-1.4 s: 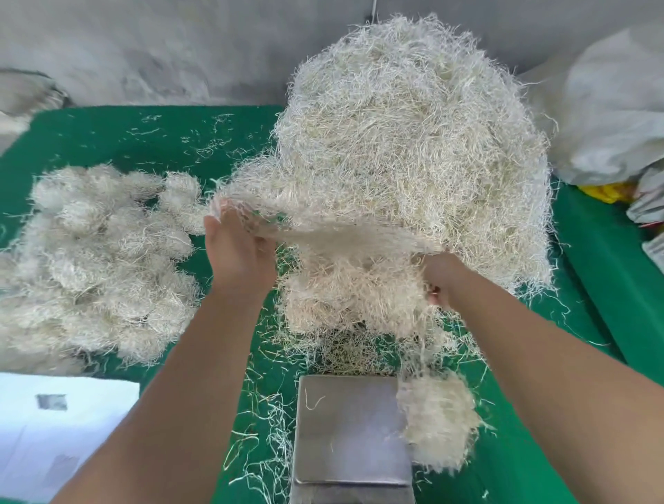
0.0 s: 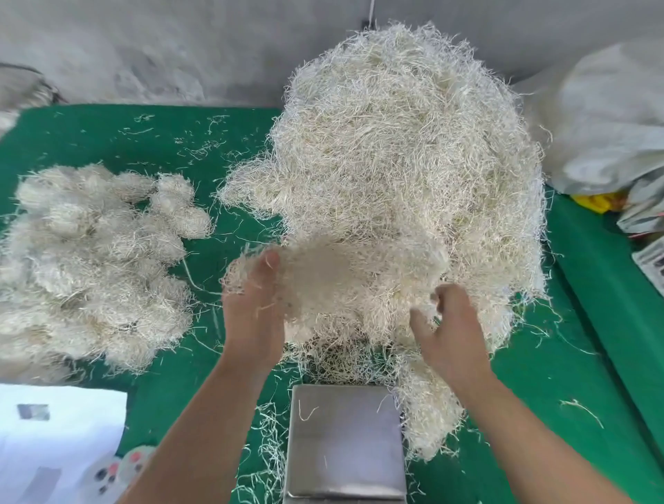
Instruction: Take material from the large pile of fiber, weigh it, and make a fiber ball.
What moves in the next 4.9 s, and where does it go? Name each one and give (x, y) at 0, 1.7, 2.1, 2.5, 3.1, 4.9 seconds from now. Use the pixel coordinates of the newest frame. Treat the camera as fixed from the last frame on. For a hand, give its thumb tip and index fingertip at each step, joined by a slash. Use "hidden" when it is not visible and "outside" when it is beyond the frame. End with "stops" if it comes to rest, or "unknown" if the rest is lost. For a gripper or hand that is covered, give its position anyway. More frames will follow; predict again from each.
clump of pale fiber: (306, 275) (295, 356) (331, 357) (321, 357) (337, 388) (311, 374)
left hand: (285, 258)/(294, 286) (286, 344)/(292, 343) (341, 391)/(342, 382) (334, 351)/(332, 342) (348, 384)/(352, 382) (312, 404)/(237, 449)
right hand: (413, 309)/(430, 294) (386, 262)/(378, 260) (380, 245)/(374, 227) (361, 306)/(337, 308) (406, 269)/(399, 273) (397, 290)/(388, 297)

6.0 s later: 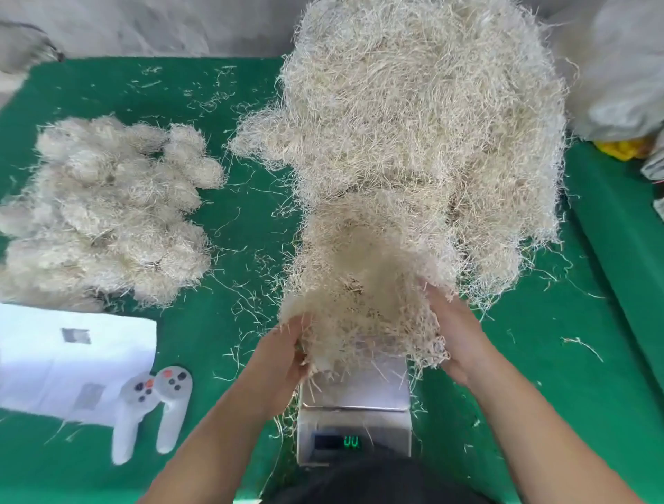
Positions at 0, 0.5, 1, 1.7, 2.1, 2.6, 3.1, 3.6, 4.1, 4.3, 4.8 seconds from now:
clump of pale fiber: (365, 301) (378, 328) (367, 359) (367, 359) (367, 359) (367, 363) (366, 359) (359, 349) (359, 331) (353, 337) (368, 314)
left hand: (309, 317)/(324, 325) (345, 328)/(345, 327) (317, 330)/(317, 307) (361, 362)/(371, 330) (357, 363)/(366, 336) (350, 357)/(350, 303) (332, 354)/(346, 336) (317, 359)/(335, 341) (327, 306)/(324, 301) (375, 300)/(352, 268) (335, 314)/(334, 329)
right hand: (414, 272)/(421, 278) (392, 323)/(390, 312) (376, 362)/(394, 293) (371, 375)/(381, 309) (372, 382)/(385, 318) (361, 337)/(365, 299) (394, 288)/(382, 304) (375, 291)/(374, 288) (406, 257)/(402, 245) (386, 262)/(378, 254) (430, 221)/(423, 208)

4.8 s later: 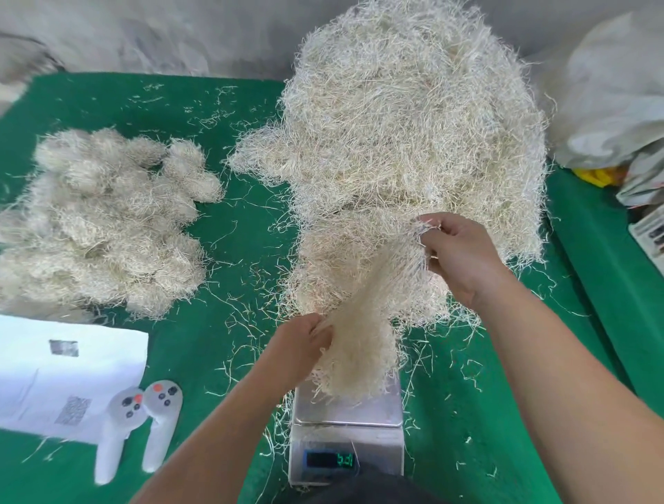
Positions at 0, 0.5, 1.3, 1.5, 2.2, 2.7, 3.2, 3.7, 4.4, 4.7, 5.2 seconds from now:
clump of pale fiber: (363, 327) (364, 342) (361, 307) (366, 312) (356, 369) (358, 371) (356, 372) (365, 381) (371, 385) (376, 384) (375, 379)
left hand: (331, 327)/(329, 342) (354, 303)/(356, 309) (313, 288)/(313, 270) (393, 336)/(372, 308) (311, 379)/(312, 399) (326, 381)/(325, 326) (369, 275)/(365, 274) (359, 340)/(345, 370) (319, 407)/(321, 384) (386, 298)/(331, 250) (385, 282)/(373, 315)
right hand: (423, 238)/(416, 226) (379, 268)/(368, 258) (392, 254)/(380, 218) (369, 248)/(354, 218) (434, 219)/(432, 207) (432, 223)/(427, 210) (387, 251)/(387, 263) (445, 216)/(443, 218) (446, 176)/(435, 174) (409, 190)/(399, 187) (429, 172)/(433, 167)

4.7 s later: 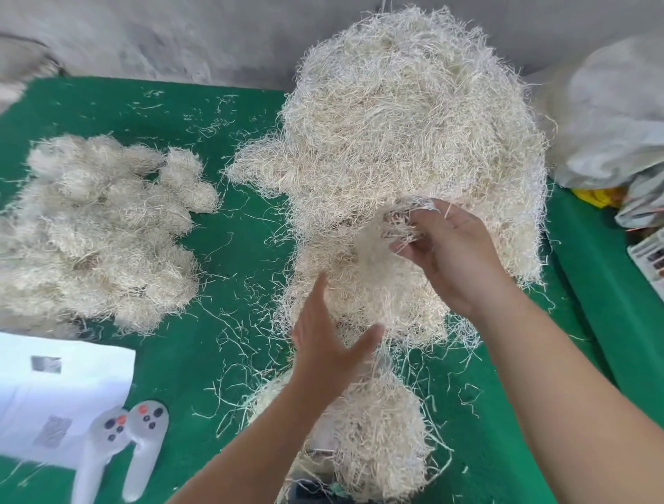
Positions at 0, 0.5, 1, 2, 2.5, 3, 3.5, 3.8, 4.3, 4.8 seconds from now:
clump of pale fiber: (371, 421) (370, 411) (357, 414) (341, 435) (354, 398) (366, 377) (346, 398) (346, 398) (346, 398) (345, 388)
left hand: (384, 326)/(328, 272) (382, 308)/(370, 341) (343, 361)/(325, 396) (367, 381)/(366, 355) (359, 377)/(361, 357) (347, 359)/(347, 340) (301, 375)/(278, 329) (327, 391)/(321, 343) (332, 425)/(343, 389) (340, 399)/(326, 357)
right hand: (409, 216)/(400, 214) (430, 196)/(434, 189) (468, 133)/(464, 120) (367, 422)/(359, 368) (402, 349)/(396, 330) (408, 352)/(360, 367) (380, 372)/(382, 346) (372, 398)/(385, 339) (344, 472)/(363, 368) (336, 448)/(364, 367)

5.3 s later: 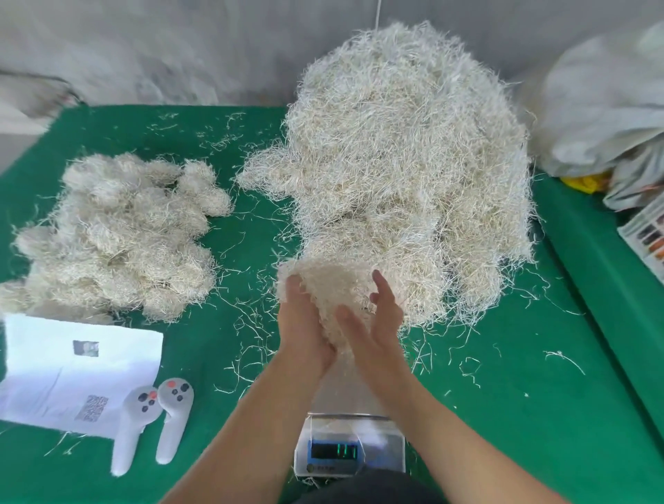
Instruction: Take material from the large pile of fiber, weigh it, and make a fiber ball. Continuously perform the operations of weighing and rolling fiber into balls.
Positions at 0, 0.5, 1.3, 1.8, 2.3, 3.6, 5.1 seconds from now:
clump of pale fiber: (330, 296) (342, 240) (366, 224) (348, 249) (345, 248) (185, 217) hidden
left hand: (313, 274)/(334, 282) (346, 238)/(359, 220) (382, 225)/(374, 181) (351, 206)/(372, 217) (338, 209)/(371, 227) (190, 219)/(186, 173) (360, 266)/(348, 250)
right hand: (333, 309)/(364, 272) (350, 233)/(336, 228) (411, 180)/(336, 204) (347, 202)/(355, 257) (340, 208)/(349, 198) (292, 226)/(306, 202) (384, 281)/(395, 246)

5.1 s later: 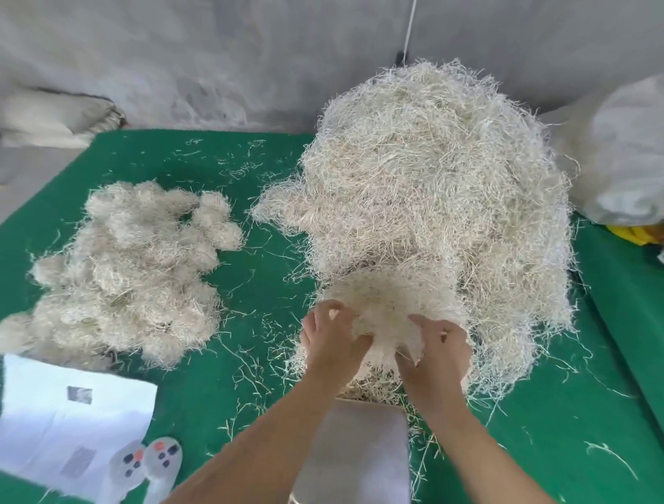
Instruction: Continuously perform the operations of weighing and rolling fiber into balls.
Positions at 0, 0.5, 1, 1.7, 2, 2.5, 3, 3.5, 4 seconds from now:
loose wad of pale fiber: (386, 310) (384, 318) (403, 306) (422, 272) (431, 257) (384, 308) (387, 276) (388, 283) (372, 274)
left hand: (370, 333)/(358, 311) (349, 298)/(332, 270) (410, 346)/(376, 280) (310, 334)/(313, 315) (336, 336)/(320, 300) (401, 270)/(408, 258) (402, 245)/(397, 223) (419, 289)/(392, 254) (355, 216)/(348, 215)
right hand: (396, 353)/(410, 314) (392, 314)/(405, 296) (405, 284)/(407, 275) (491, 223)/(500, 213) (510, 198)/(520, 193) (400, 279)/(411, 240) (421, 274)/(413, 270) (398, 266)/(401, 250) (434, 302)/(428, 284)

